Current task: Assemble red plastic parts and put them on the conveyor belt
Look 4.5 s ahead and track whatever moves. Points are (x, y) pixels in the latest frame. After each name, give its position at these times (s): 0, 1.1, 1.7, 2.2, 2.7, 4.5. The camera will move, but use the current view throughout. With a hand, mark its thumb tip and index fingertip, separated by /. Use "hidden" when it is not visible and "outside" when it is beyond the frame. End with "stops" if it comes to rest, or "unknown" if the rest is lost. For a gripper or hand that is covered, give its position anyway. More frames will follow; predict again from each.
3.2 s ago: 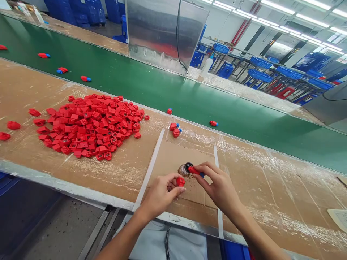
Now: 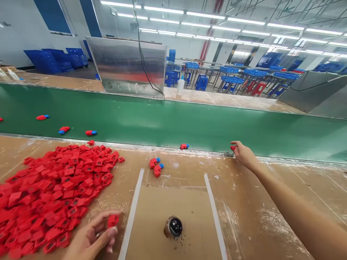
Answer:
red plastic part with blue tip: (234, 148) (189, 240) (190, 239) outside outside hidden
red hollow plastic cap: (113, 221) outside outside outside outside hidden
red plastic part with blue tip: (184, 147) (184, 147) (184, 147) (184, 147) (184, 147) (236, 152)
left hand: (120, 225)/(120, 216) outside outside outside outside unknown
right hand: (235, 147)/(230, 145) (189, 244)/(184, 234) (189, 244)/(185, 234) outside outside (236, 150)/(233, 151)

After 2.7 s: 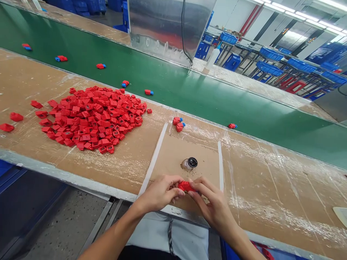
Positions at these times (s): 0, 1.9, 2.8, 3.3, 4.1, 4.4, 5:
red plastic part with blue tip: (233, 126) (248, 131) (204, 164) (198, 167) (197, 181) (195, 184) (188, 190)
red hollow plastic cap: hidden hidden (177, 173) (178, 176) (185, 185) (184, 186) (182, 189)
right hand: (192, 190)/(186, 189) (248, 129)/(245, 129) (205, 167)/(200, 159) (199, 169)/(194, 162) (198, 184)/(192, 174) (197, 187)/(191, 178) (192, 193)/(184, 191)

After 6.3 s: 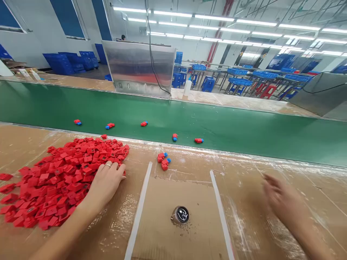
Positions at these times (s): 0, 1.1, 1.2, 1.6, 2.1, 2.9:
red plastic part with blue tip: (199, 141) (230, 214) (227, 225) (203, 231) (191, 232) (196, 243)
red hollow plastic cap: hidden (146, 225) (147, 227) (153, 236) (161, 249) (180, 248)
left hand: (123, 173)/(121, 171) (145, 223)/(149, 219) (148, 226)/(152, 223) (157, 252)/(163, 251) (163, 256)/(166, 252) outside/(185, 247)
right hand: (247, 171)/(240, 163) (232, 212)/(225, 197) (229, 223)/(221, 206) (203, 227)/(195, 216) (193, 229)/(189, 223) (199, 238)/(196, 226)

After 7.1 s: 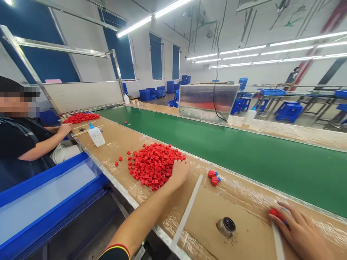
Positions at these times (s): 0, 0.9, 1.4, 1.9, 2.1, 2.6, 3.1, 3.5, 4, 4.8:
red plastic part with blue tip: hidden outside outside outside outside (294, 259) (244, 227) (239, 226) (238, 228) (229, 242)
red hollow plastic cap: hidden (193, 196) (190, 192) (195, 190) (200, 194) (200, 201) (219, 224) (220, 229) (224, 237) (222, 240)
left hand: (189, 169)/(190, 165) (196, 199)/(196, 194) (189, 195)/(195, 195) (197, 193)/(199, 189) (201, 194)/(202, 194) (201, 203)/(204, 202) (223, 232)/(224, 226) (225, 236)/(225, 234) (225, 243)/(230, 240) (224, 247)/(231, 248)

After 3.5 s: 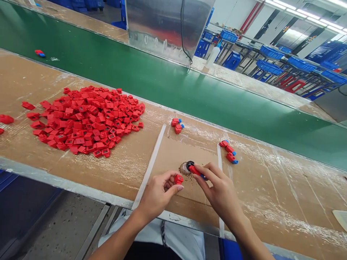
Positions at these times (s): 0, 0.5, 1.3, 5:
red plastic part with blue tip: (196, 171) (197, 176) (187, 189) hidden
red hollow plastic cap: (178, 179) (181, 185) (180, 188) hidden
left hand: (183, 185)/(183, 181) (183, 191)/(187, 184) (182, 194)/(187, 191) (101, 178)/(92, 148)
right hand: (196, 174)/(192, 166) (199, 180)/(195, 171) (190, 193)/(184, 189) (276, 203)/(270, 196)

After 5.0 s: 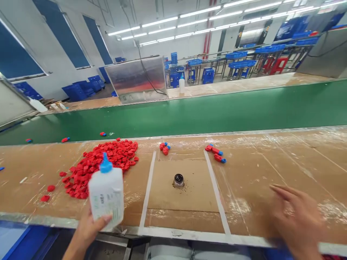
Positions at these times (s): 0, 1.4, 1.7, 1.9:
white glue bottle with blue nozzle: (106, 195) (148, 184) stops
left hand: (110, 208)/(106, 190) (141, 197)/(145, 182) (140, 195)/(145, 179) (139, 195)/(144, 176)
right hand: (270, 192)/(263, 187) (259, 190)/(256, 184) stops

